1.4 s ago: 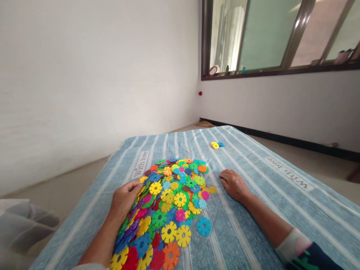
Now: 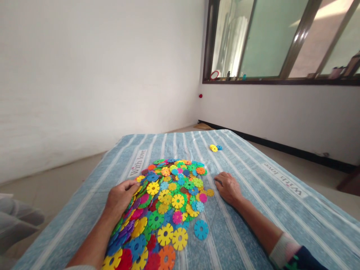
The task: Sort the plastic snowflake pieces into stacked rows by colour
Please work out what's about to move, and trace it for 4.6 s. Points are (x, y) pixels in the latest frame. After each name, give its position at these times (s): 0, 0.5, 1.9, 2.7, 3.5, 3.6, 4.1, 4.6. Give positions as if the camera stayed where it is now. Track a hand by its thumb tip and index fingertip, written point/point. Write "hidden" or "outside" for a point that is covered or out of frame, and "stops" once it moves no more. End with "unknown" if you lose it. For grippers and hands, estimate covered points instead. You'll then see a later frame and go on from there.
right hand: (217, 181)/(214, 183) (207, 181)/(206, 182) (204, 188)/(201, 190) (203, 189)/(202, 193) (203, 191)/(201, 193) (203, 191)/(201, 193) (203, 193)/(201, 195) (203, 194)/(200, 197)

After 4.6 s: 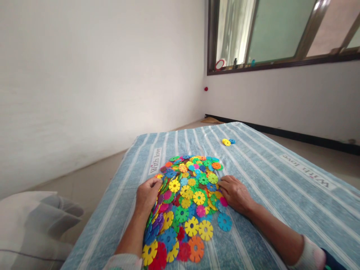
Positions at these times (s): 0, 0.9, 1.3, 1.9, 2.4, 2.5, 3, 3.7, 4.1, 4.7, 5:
lime green snowflake piece: (213, 178) (213, 178) (213, 178) (213, 178) (213, 178) (213, 178) (213, 178) (214, 181) (215, 186) (220, 190) (220, 187)
blue snowflake piece: hidden (208, 198) (207, 205) (208, 211) (207, 221) (208, 221) stops
right hand: (221, 187)/(218, 189) (215, 195)/(212, 200) (213, 200)/(211, 207) (212, 204)/(212, 214) (208, 216)/(210, 222) (208, 217)/(211, 224) (209, 204)/(209, 208) (219, 190)/(216, 190) (217, 192)/(215, 193) (220, 189)/(221, 193) (220, 189)/(221, 193)

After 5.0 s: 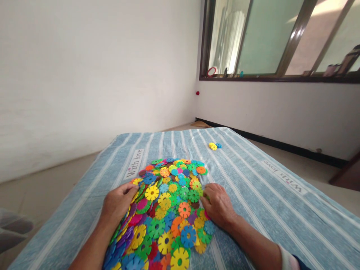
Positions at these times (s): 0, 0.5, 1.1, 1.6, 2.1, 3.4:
right hand: (203, 197)/(204, 201) (206, 196)/(204, 200) (205, 196)/(204, 199) (202, 201)/(200, 204) (185, 240)/(186, 224) (184, 232)/(190, 228)

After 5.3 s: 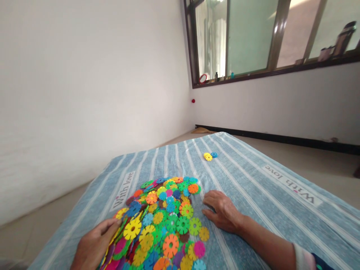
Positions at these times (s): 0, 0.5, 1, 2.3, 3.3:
right hand: (205, 212)/(206, 211) (206, 210)/(206, 211) (219, 171)/(216, 170) (216, 157)/(213, 154) (213, 156)/(211, 156)

